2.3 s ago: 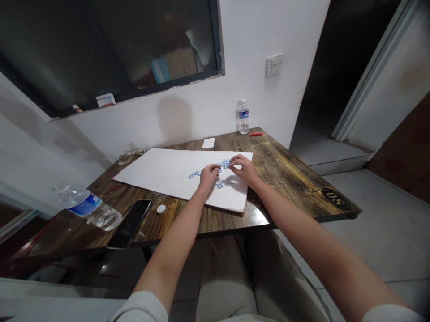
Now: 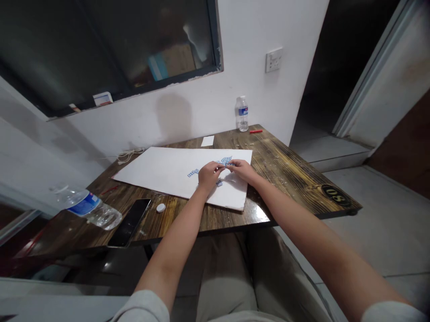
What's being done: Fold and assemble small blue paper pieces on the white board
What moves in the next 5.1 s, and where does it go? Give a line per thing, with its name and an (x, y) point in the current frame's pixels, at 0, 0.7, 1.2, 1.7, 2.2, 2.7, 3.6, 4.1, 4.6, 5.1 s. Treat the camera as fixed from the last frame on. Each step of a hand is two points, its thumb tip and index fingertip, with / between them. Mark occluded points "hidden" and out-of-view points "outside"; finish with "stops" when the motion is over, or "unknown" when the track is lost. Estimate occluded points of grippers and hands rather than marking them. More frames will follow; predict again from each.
left hand: (224, 168)/(225, 168) (224, 168)/(226, 169) (222, 168)/(223, 168) (223, 173)/(226, 174) (225, 180)/(227, 182) (226, 182)/(231, 185) (219, 172)/(225, 171) (222, 168)/(220, 164) (225, 167)/(226, 164) (227, 168)/(226, 164)
right hand: (225, 166)/(229, 170) (225, 166)/(227, 169) (225, 167)/(227, 169) (232, 162)/(233, 164) (234, 160)/(235, 163) (233, 161)/(235, 165) (231, 163)/(231, 164) (227, 166)/(229, 163) (227, 165)/(230, 165) (226, 165)/(228, 167)

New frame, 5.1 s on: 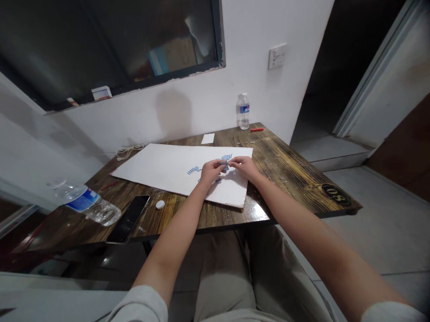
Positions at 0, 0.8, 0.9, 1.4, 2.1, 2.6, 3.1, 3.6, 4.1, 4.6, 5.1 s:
stack of blue patterned paper pieces: (224, 165) (211, 161) (211, 161) (212, 161) (218, 163) (220, 164) (220, 162) (221, 162) stops
left hand: (227, 166)/(226, 162) (215, 162)/(213, 158) (215, 162)/(213, 158) (215, 162)/(213, 159) (218, 165)/(220, 163) (223, 162)/(222, 162) (220, 161)/(220, 162) (220, 160)/(220, 162) (222, 162)/(222, 163) (226, 166)/(226, 166) (227, 164)/(225, 169)
right hand: (226, 163)/(228, 165) (228, 173)/(228, 171) (229, 173)/(228, 171) (229, 173)/(230, 169) (225, 164)/(229, 166) (227, 164)/(228, 161) (228, 163)/(228, 159) (228, 163)/(227, 158) (230, 159)/(228, 159) (229, 159)/(230, 160) (228, 163)/(227, 158)

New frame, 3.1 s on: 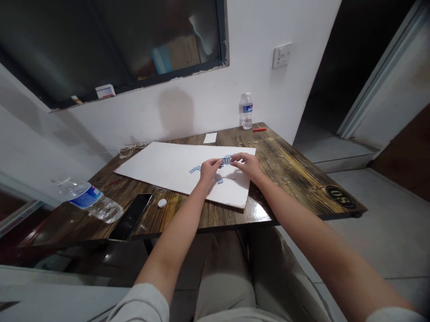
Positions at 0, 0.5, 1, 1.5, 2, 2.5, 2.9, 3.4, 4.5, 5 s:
left hand: (222, 160)/(223, 161) (223, 159)/(223, 162) (224, 162)/(224, 163) (228, 165)/(228, 166) (229, 164)/(227, 168) (229, 164)/(229, 167) (228, 165)/(229, 166) (228, 168)/(229, 166) (231, 164)/(226, 163) (226, 159)/(223, 160)

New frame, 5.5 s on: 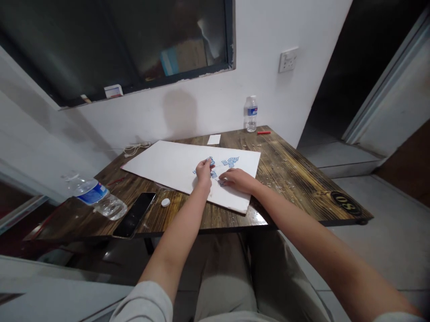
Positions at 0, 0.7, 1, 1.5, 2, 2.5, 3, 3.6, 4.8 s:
stack of blue patterned paper pieces: (211, 162) (215, 164) (221, 164) (225, 164) (226, 163) (227, 164) (228, 167) (212, 161) (225, 165)
small blue patterned paper piece: (222, 182) (222, 182) (222, 182) (222, 182) (222, 182) (222, 182) (222, 182) (222, 181) (231, 163)
small blue patterned paper piece: (221, 178) (224, 174) (227, 168) (230, 166) (231, 163) hidden hidden hidden hidden
left hand: (211, 157)/(210, 160) (216, 160)/(215, 162) (226, 163)/(224, 164) (228, 162)/(225, 165) (227, 161)/(224, 163) (227, 162)/(224, 163) (231, 165)/(229, 168) (211, 156)/(212, 160) (228, 162)/(227, 162)
right hand: (224, 183)/(219, 180) (227, 169)/(229, 174) (231, 165)/(234, 169) (233, 162)/(236, 168) (236, 160)/(235, 163) (232, 163)/(233, 164) (231, 164)/(228, 163) (224, 182)/(223, 184) (231, 166)/(234, 162)

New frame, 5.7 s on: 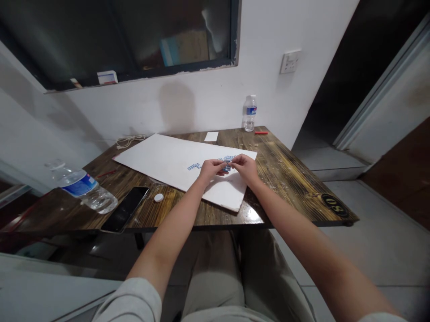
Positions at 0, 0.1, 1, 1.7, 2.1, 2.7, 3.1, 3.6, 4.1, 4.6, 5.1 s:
stack of blue patterned paper pieces: (227, 165) (227, 165) (197, 157) (200, 156) (201, 156) (204, 157) (219, 160) (227, 165) (229, 167) (211, 158) (209, 158)
small blue patterned paper piece: (209, 175) (209, 175) (209, 175) (213, 182) (214, 181) (216, 178) (222, 168) hidden hidden hidden hidden
left hand: (230, 163)/(227, 164) (230, 164)/(228, 165) (198, 157)/(196, 155) (201, 155)/(199, 154) (201, 155)/(200, 154) (204, 155)/(203, 153) (220, 159)/(220, 157) (227, 163)/(228, 163) (232, 162)/(231, 165) (210, 155)/(211, 155) (208, 154)/(210, 155)
right hand: (227, 163)/(233, 163) (227, 163)/(234, 163) (215, 184)/(214, 184) (218, 185)/(212, 180) (218, 184)/(213, 180) (217, 176)/(216, 176) (224, 166)/(226, 165) (229, 163)/(230, 163) (232, 162)/(232, 163) (216, 187)/(218, 181) (222, 169)/(222, 173)

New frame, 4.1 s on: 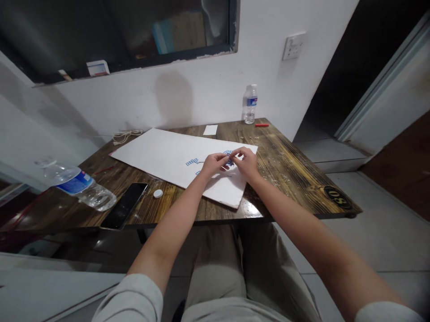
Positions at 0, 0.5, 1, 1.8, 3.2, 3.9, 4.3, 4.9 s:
stack of blue patterned paper pieces: (228, 161) (210, 152) (208, 152) (225, 154) (227, 155) (230, 153) stops
small blue patterned paper piece: hidden hidden (220, 163) (228, 155) hidden hidden hidden hidden
left hand: (232, 156)/(230, 159) (209, 149)/(210, 149) (207, 148)/(209, 150) (223, 152)/(223, 152) (226, 153)/(224, 154) (215, 165)/(216, 167) (215, 165)/(218, 164) (209, 163)/(214, 158)
right hand: (232, 156)/(231, 157) (216, 182)/(217, 176) (222, 163)/(222, 168) (230, 153)/(229, 157) (227, 156)/(229, 157) (229, 153)/(231, 156) stops

